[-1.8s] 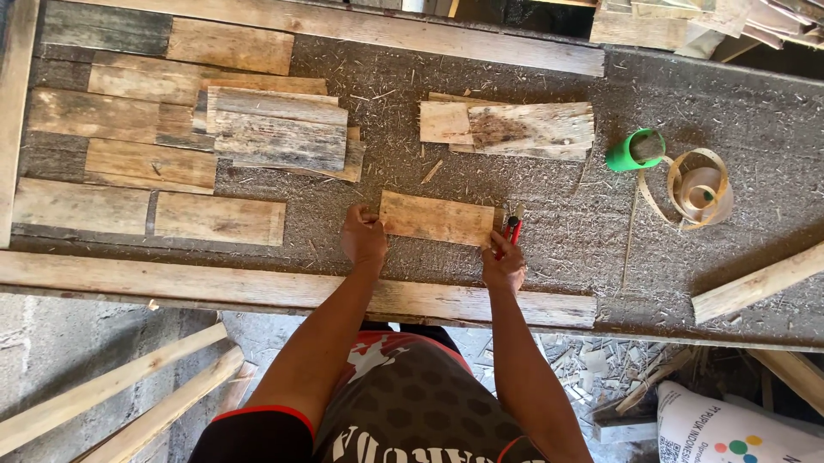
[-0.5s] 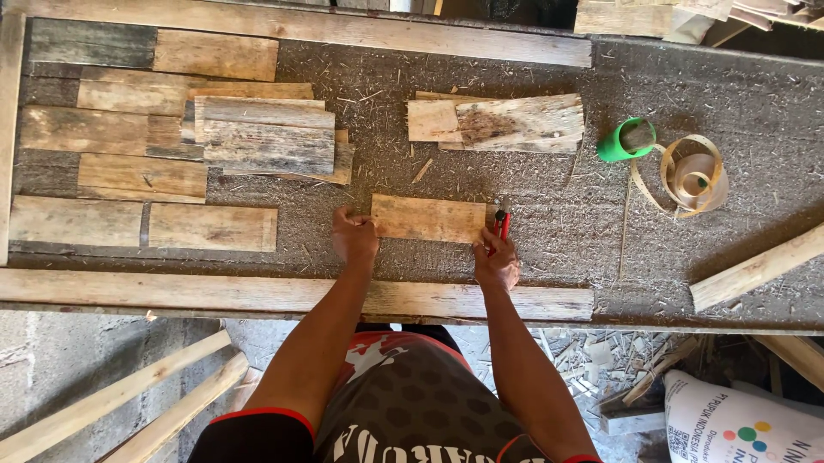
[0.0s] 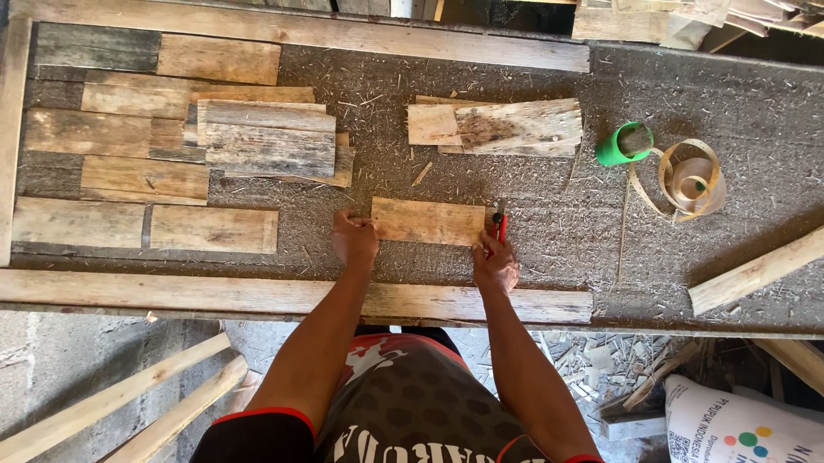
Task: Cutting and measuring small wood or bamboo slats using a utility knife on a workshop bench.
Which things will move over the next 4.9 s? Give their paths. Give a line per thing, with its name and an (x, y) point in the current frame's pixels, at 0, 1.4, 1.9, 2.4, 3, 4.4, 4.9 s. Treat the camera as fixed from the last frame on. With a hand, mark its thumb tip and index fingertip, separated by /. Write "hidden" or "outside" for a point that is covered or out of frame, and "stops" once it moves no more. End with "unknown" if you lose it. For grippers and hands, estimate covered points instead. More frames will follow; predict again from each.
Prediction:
red utility knife: (500, 226) (498, 225) (496, 224) (485, 224) (482, 227) (478, 261) (483, 227)
left hand: (366, 225)/(354, 215) (437, 226)/(445, 217) (449, 240)/(465, 217) (459, 237)/(468, 215) (457, 235)/(465, 214) (466, 239)/(462, 221) (461, 238)/(463, 220)
right hand: (473, 247)/(484, 234) (474, 249)/(483, 234) (490, 246)/(482, 229) (485, 245)/(494, 214) (485, 252)/(487, 218) (482, 293)/(483, 258) (488, 254)/(487, 221)

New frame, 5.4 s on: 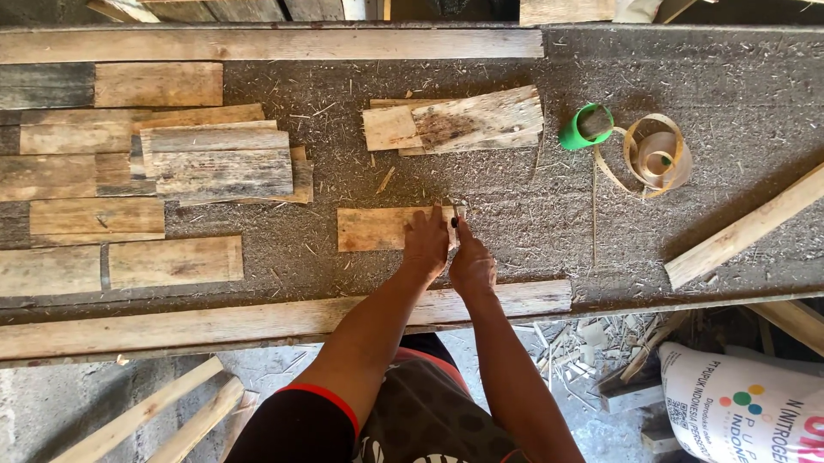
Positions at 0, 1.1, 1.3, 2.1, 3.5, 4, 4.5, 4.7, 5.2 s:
red utility knife: (457, 228) (465, 274) (468, 244) (457, 230) (460, 226) (459, 228) (457, 262) (464, 276) (518, 227)
tan rectangular wood slat: (395, 229) (393, 230) (397, 229) (394, 228) (395, 231) (395, 231) (394, 233) (392, 235) (390, 245)
right hand: (465, 248)/(461, 217) (476, 290)/(467, 263) (472, 264)/(471, 233) (465, 248)/(462, 220) (465, 242)/(464, 216) (467, 249)/(463, 219) (466, 285)/(459, 252) (475, 293)/(470, 266) (513, 257)/(523, 221)

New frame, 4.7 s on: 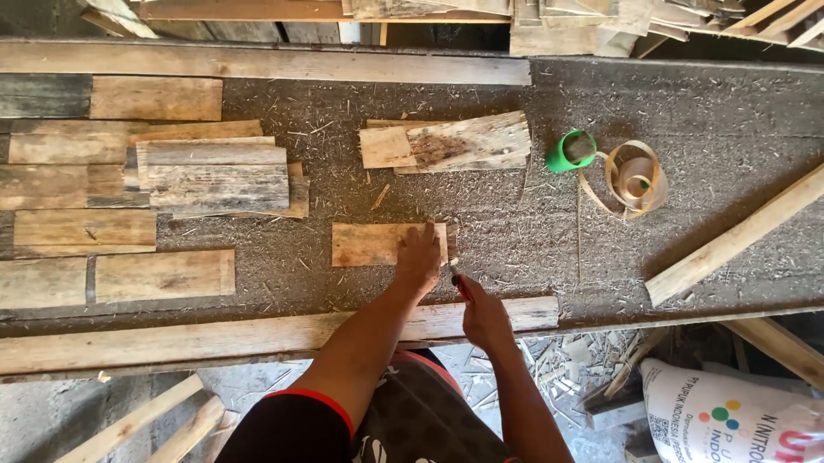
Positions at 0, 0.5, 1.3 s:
red utility knife: (460, 286) (511, 238) (520, 253)
tan rectangular wood slat: (389, 244) (387, 254) (381, 264)
left hand: (429, 267)/(428, 241) (428, 266)/(426, 230) (410, 268)/(408, 241)
right hand: (470, 302)/(466, 275) (507, 267)/(517, 232) (448, 244)/(463, 244)

